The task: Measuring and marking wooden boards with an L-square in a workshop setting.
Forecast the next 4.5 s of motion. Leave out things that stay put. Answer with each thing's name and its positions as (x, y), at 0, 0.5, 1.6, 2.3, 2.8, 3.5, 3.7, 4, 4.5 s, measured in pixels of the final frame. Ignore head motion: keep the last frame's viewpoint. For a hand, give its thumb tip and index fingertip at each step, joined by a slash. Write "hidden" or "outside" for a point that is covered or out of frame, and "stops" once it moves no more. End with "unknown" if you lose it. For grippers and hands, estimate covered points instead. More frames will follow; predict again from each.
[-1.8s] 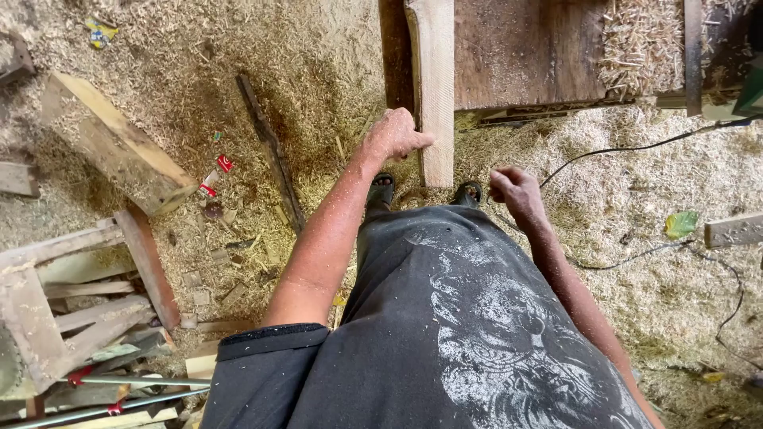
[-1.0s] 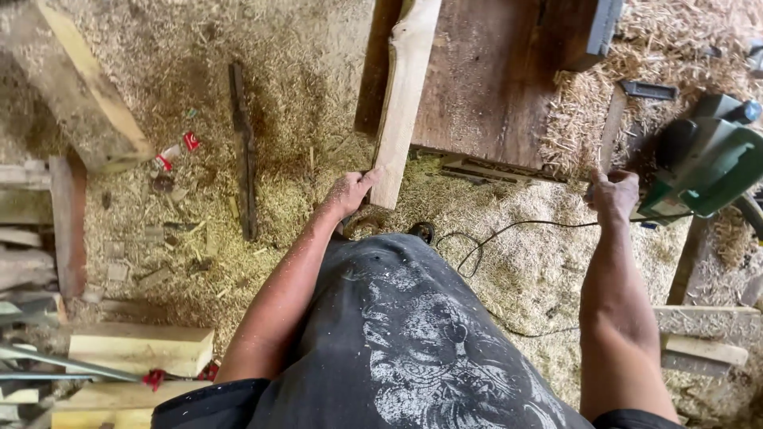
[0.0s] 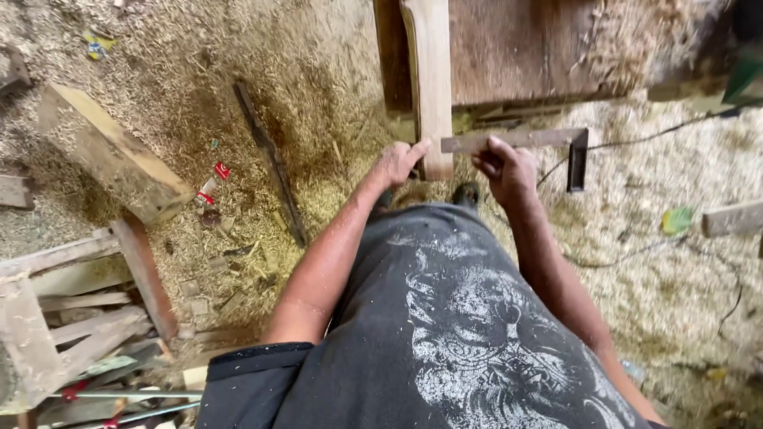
right hand: (497, 139)/(490, 146) (482, 143)/(478, 152) stops

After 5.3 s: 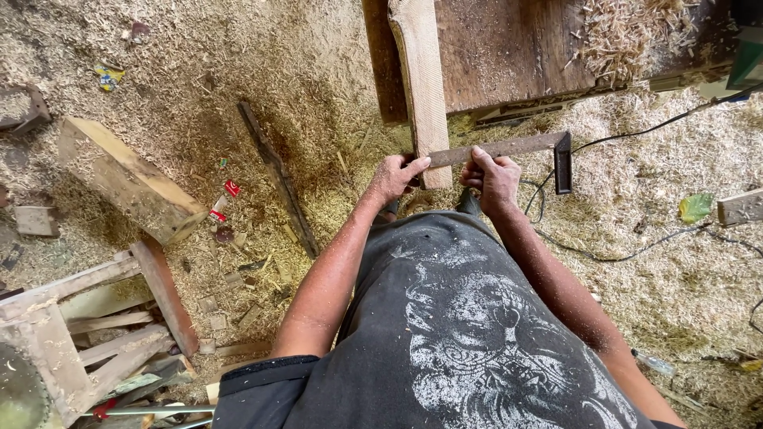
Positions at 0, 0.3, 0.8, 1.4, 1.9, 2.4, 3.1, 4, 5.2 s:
left hand: (428, 160)/(422, 172) (428, 160)/(420, 172) (425, 155)/(408, 157) (443, 147)/(388, 100) (444, 145)/(386, 101) (444, 146)/(389, 101) (443, 146)/(390, 103) (443, 147)/(389, 103) (427, 151)/(391, 100)

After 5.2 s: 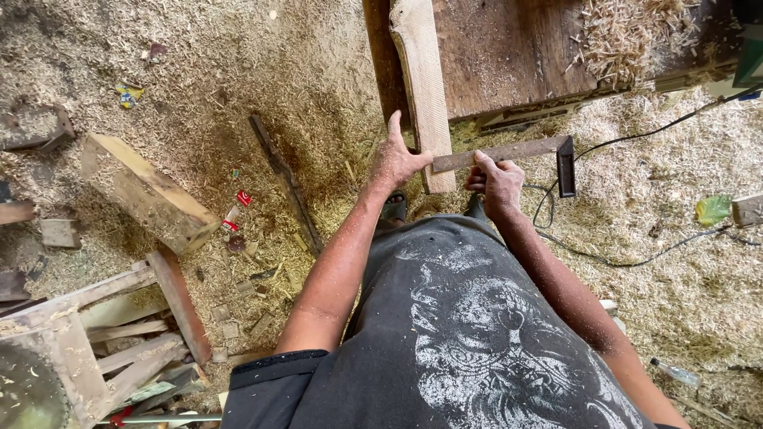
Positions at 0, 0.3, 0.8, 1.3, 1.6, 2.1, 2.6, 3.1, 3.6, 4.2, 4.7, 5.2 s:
pale wooden board: (424, 83) (425, 83) (424, 84) (425, 84) (425, 85) (425, 83) (425, 85) (425, 83) (414, 15) outside outside outside
metal L-square with black handle: (525, 149) (526, 150) (525, 150) (524, 149) (524, 150) (526, 149) (526, 147) (528, 147) (525, 154) (547, 210) (542, 192) (635, 103)
left hand: (430, 157)/(394, 108) (431, 156)/(396, 109) (430, 157)/(396, 110) (431, 156)/(398, 111) (431, 156)/(398, 112) (431, 157)/(399, 111) (430, 157)/(397, 113) (431, 156)/(399, 114) (435, 176)/(435, 197) (322, 95)/(360, 96) (356, 85)/(404, 100) (403, 131)/(445, 142)
right hand: (479, 153)/(480, 163) (481, 152)/(481, 163) (479, 153)/(479, 163) (480, 152)/(480, 163) (480, 153)/(480, 163) (480, 152)/(481, 163) (480, 150)/(480, 162) (481, 151)/(481, 163) (488, 163)/(489, 171) (512, 200)/(510, 207) (503, 187)/(499, 194) (597, 136)/(601, 124)

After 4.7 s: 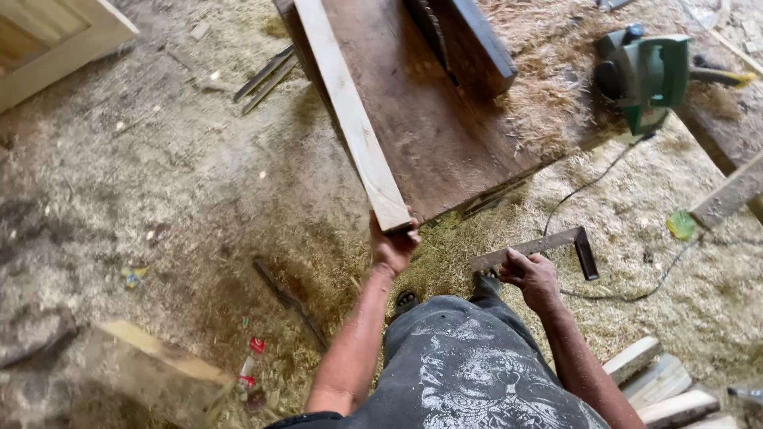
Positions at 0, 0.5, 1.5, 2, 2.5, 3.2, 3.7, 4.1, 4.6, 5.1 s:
pale wooden board: (348, 105) (368, 123) (335, 66) stops
metal L-square with black handle: (544, 244) (578, 161) (460, 146) (434, 128) (407, 109) (384, 192) (424, 239) (420, 202) (406, 103) (404, 97)
left hand: (369, 205)/(408, 206) (412, 230)/(448, 229) (469, 143)/(472, 141) (450, 134)/(453, 133) (424, 108)/(436, 111) (397, 186)/(400, 185) (426, 225)/(426, 228) (428, 195)/(424, 199) (414, 105)/(393, 94) (409, 94)/(392, 91)
right hand: (511, 250)/(509, 257) (564, 191)/(562, 182) (509, 175)/(503, 175) (479, 147)/(475, 140) (459, 143)/(456, 158) outside unknown

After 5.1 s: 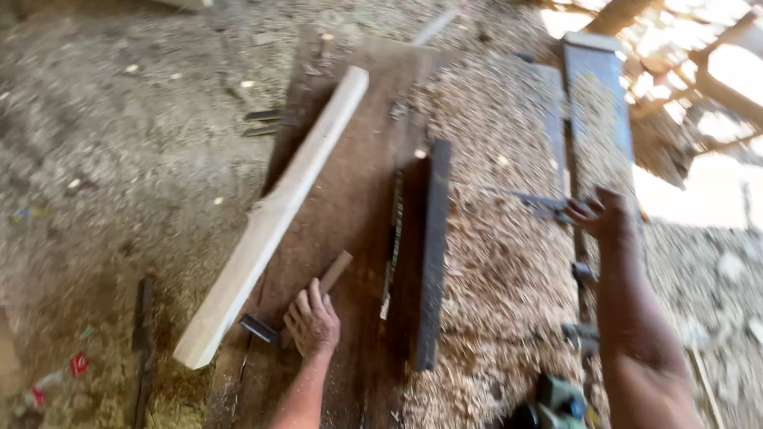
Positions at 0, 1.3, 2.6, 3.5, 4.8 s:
metal L-square with black handle: (317, 296) (309, 297) (316, 314) (276, 355) (315, 316)
dark wooden saw fence: (434, 250) (434, 250) (434, 225) (425, 252) (418, 286)
left hand: (323, 296)/(310, 280) (328, 298)/(315, 282) (322, 317)/(318, 296) (282, 361)/(282, 343) (367, 308)/(367, 303)

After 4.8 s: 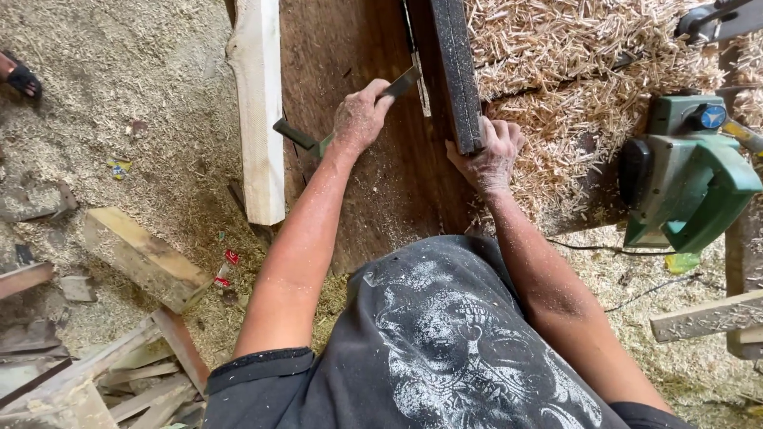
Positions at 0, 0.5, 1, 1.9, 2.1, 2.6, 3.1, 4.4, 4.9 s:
metal L-square with black handle: (340, 129) (350, 115) (354, 110) (356, 117) stops
dark wooden saw fence: (455, 57) (457, 64) (461, 64) (462, 60) (463, 56) (459, 40) (453, 9) stops
left hand: (390, 98)/(390, 93) (404, 101)/(407, 84) (401, 101)/(410, 84) (400, 100)/(413, 90) (400, 98)/(415, 89) (399, 95)/(417, 90) (400, 101)/(416, 92) (401, 101)/(413, 97) (398, 101)/(413, 98)

